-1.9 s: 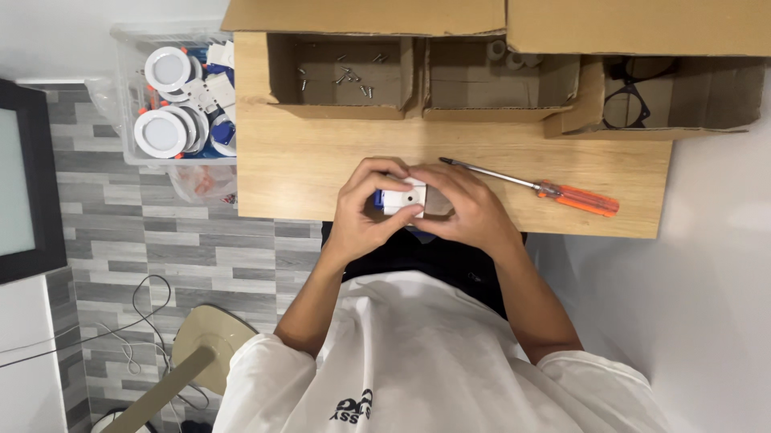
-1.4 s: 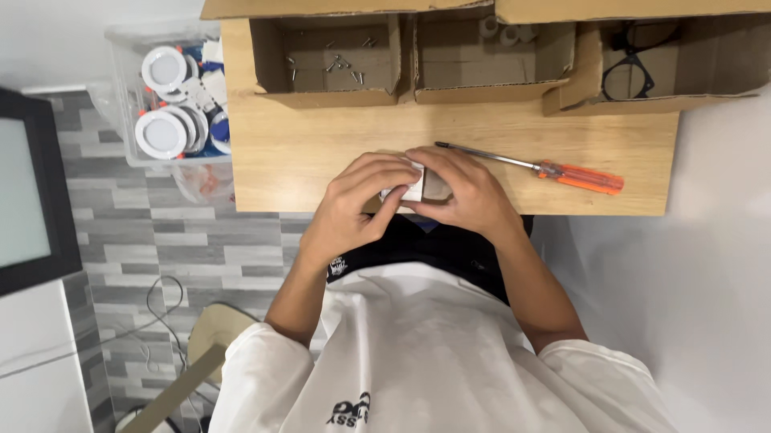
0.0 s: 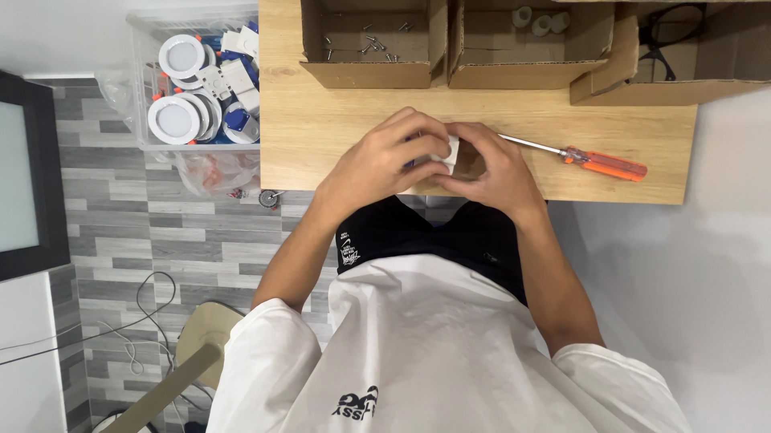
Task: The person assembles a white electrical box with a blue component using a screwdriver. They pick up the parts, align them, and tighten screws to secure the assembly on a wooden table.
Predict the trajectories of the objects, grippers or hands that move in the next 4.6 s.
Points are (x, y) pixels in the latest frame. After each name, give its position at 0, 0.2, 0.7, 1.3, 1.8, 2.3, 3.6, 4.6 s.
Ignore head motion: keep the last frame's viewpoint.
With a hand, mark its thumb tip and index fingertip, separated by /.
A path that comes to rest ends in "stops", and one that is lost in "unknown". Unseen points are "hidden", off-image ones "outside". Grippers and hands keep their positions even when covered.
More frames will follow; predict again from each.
white electrical socket box with blue cover: (438, 154) (436, 156) (433, 151) (437, 153) (424, 152) (406, 152) (421, 157) (422, 158)
orange-handled screwdriver: (560, 152) (560, 152) (560, 152) (560, 152) (555, 154) (563, 157) (541, 196) (535, 198)
left hand: (449, 166)/(450, 156) (442, 141)/(461, 141) (496, 54)/(488, 63) (452, 130)/(480, 144) (418, 167)/(449, 142) (415, 179)/(410, 126) (450, 182)/(431, 136) (451, 180)/(431, 136)
right hand: (433, 175)/(447, 130) (435, 174)/(449, 129) (433, 176)/(447, 129) (448, 184)/(469, 132) (578, 171)/(603, 145) (591, 171)/(614, 163) (600, 209)/(605, 197) (571, 218)/(583, 199)

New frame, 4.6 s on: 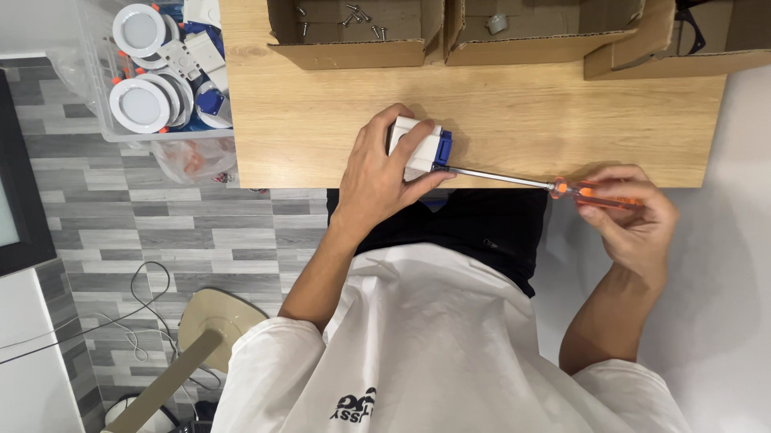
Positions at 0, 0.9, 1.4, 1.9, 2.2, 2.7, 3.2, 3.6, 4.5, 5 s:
left hand: (453, 172)/(430, 123) (451, 171)/(429, 124) (449, 171)/(429, 124) (448, 170)/(428, 125) (450, 171)/(428, 125) (448, 170)/(428, 125) (445, 173)/(430, 125) (431, 171)/(430, 125) stops
right hand: (586, 208)/(599, 186) (591, 193)/(589, 183) (595, 190)/(592, 178) (598, 192)/(584, 183) (584, 205)/(599, 192) (592, 198)/(595, 188) (596, 193)/(591, 185) (598, 198)/(590, 181) (591, 200)/(593, 189) (596, 198)/(593, 189)

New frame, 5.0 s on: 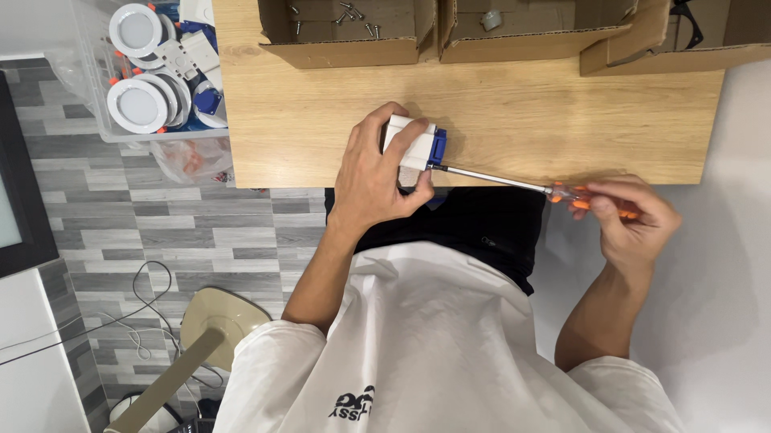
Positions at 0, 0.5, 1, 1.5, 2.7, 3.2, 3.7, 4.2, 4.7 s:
orange-handled screwdriver: (541, 189) (540, 190) (543, 188) (542, 189) (548, 188) (551, 198) (559, 193) (566, 188) (571, 178)
left hand: (427, 170)/(424, 124) (428, 169)/(424, 123) (428, 170)/(423, 123) (428, 169)/(423, 124) (437, 166)/(424, 123) (451, 193)/(444, 191) (404, 87)/(398, 76) (444, 159)/(437, 121) (449, 163)/(437, 124)
right hand: (595, 195)/(591, 186) (600, 196)/(593, 185) (581, 210)/(601, 194) (590, 201)/(597, 190) (595, 209)/(607, 197) (606, 218)/(612, 205) (615, 218)/(621, 202) (626, 213)/(628, 200) (642, 198)/(640, 187)

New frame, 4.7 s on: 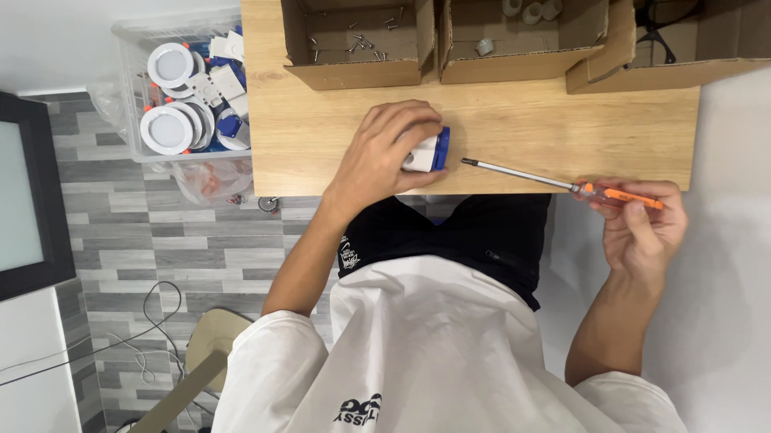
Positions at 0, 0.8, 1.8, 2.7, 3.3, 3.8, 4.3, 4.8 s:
orange-handled screwdriver: (565, 185) (543, 188) (537, 187) (537, 184) (539, 186) stops
left hand: (449, 167)/(437, 132) (445, 182)/(436, 150) (446, 182)/(437, 154) (446, 180)/(437, 152) (446, 179)/(437, 152) (446, 181)/(437, 151) (446, 181)/(437, 151) (430, 177)/(438, 153)
right hand: (631, 201)/(629, 191) (608, 198)/(606, 189) (589, 198)/(588, 184) (580, 200)/(596, 183) (577, 203)/(594, 188) (578, 200)/(586, 186) (587, 193)/(584, 189) (586, 193)/(584, 185)

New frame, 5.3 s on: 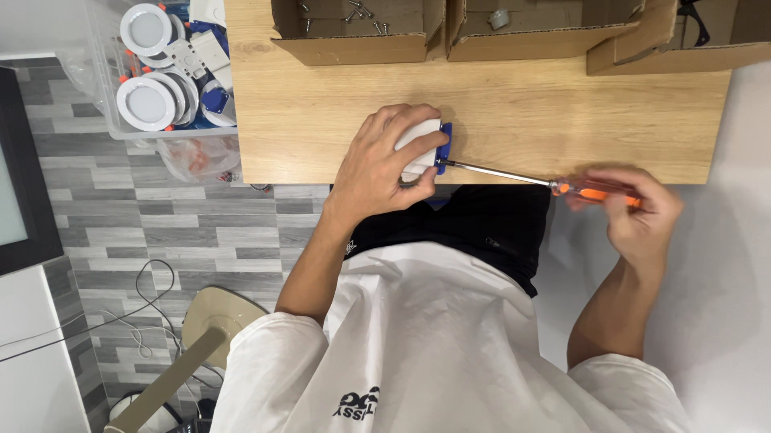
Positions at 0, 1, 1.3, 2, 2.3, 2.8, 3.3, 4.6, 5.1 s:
orange-handled screwdriver: (546, 183) (550, 176) (548, 180) (549, 180) (555, 177) (562, 179) (573, 176) (581, 172) (563, 174)
small metal screw: hidden (438, 161) (438, 162) (438, 161) (438, 161) (442, 160) (413, 74) hidden hidden
left hand: (435, 165)/(443, 141) (435, 162)/(441, 142) (435, 162)/(442, 142) (435, 161)/(440, 143) (435, 164)/(438, 144) (447, 159)/(445, 142) (404, 81)/(403, 73) (457, 156)/(439, 131) (458, 164)/(445, 140)
right hand: (603, 190)/(596, 178) (595, 193)/(613, 180) (608, 176)/(605, 169) (609, 177)/(607, 169) (605, 196)/(627, 180) (613, 201)/(628, 192) (629, 201)/(644, 192) (646, 198)/(658, 180) (635, 190)/(639, 174)

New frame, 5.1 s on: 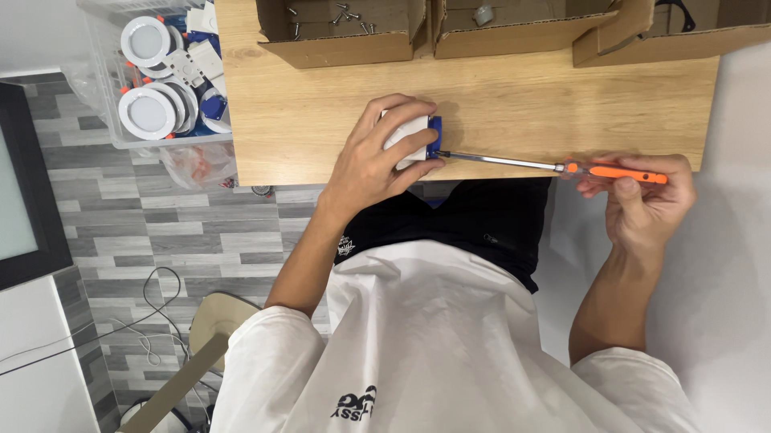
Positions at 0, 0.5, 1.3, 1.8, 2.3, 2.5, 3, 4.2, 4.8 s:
left hand: (446, 160)/(432, 136) (446, 160)/(437, 137) (444, 159)/(441, 135) (446, 157)/(442, 136) (446, 157)/(442, 136) (445, 157)/(441, 136) (445, 157)/(442, 136) (445, 157)/(442, 135) (430, 153)/(441, 136)
right hand: (625, 180)/(630, 164) (623, 176)/(625, 163) (603, 165)/(592, 177) (590, 181)/(608, 162) (602, 173)/(609, 152) (597, 178)/(616, 158) (600, 169)/(607, 153) (599, 171)/(611, 155) (594, 172)/(612, 152)

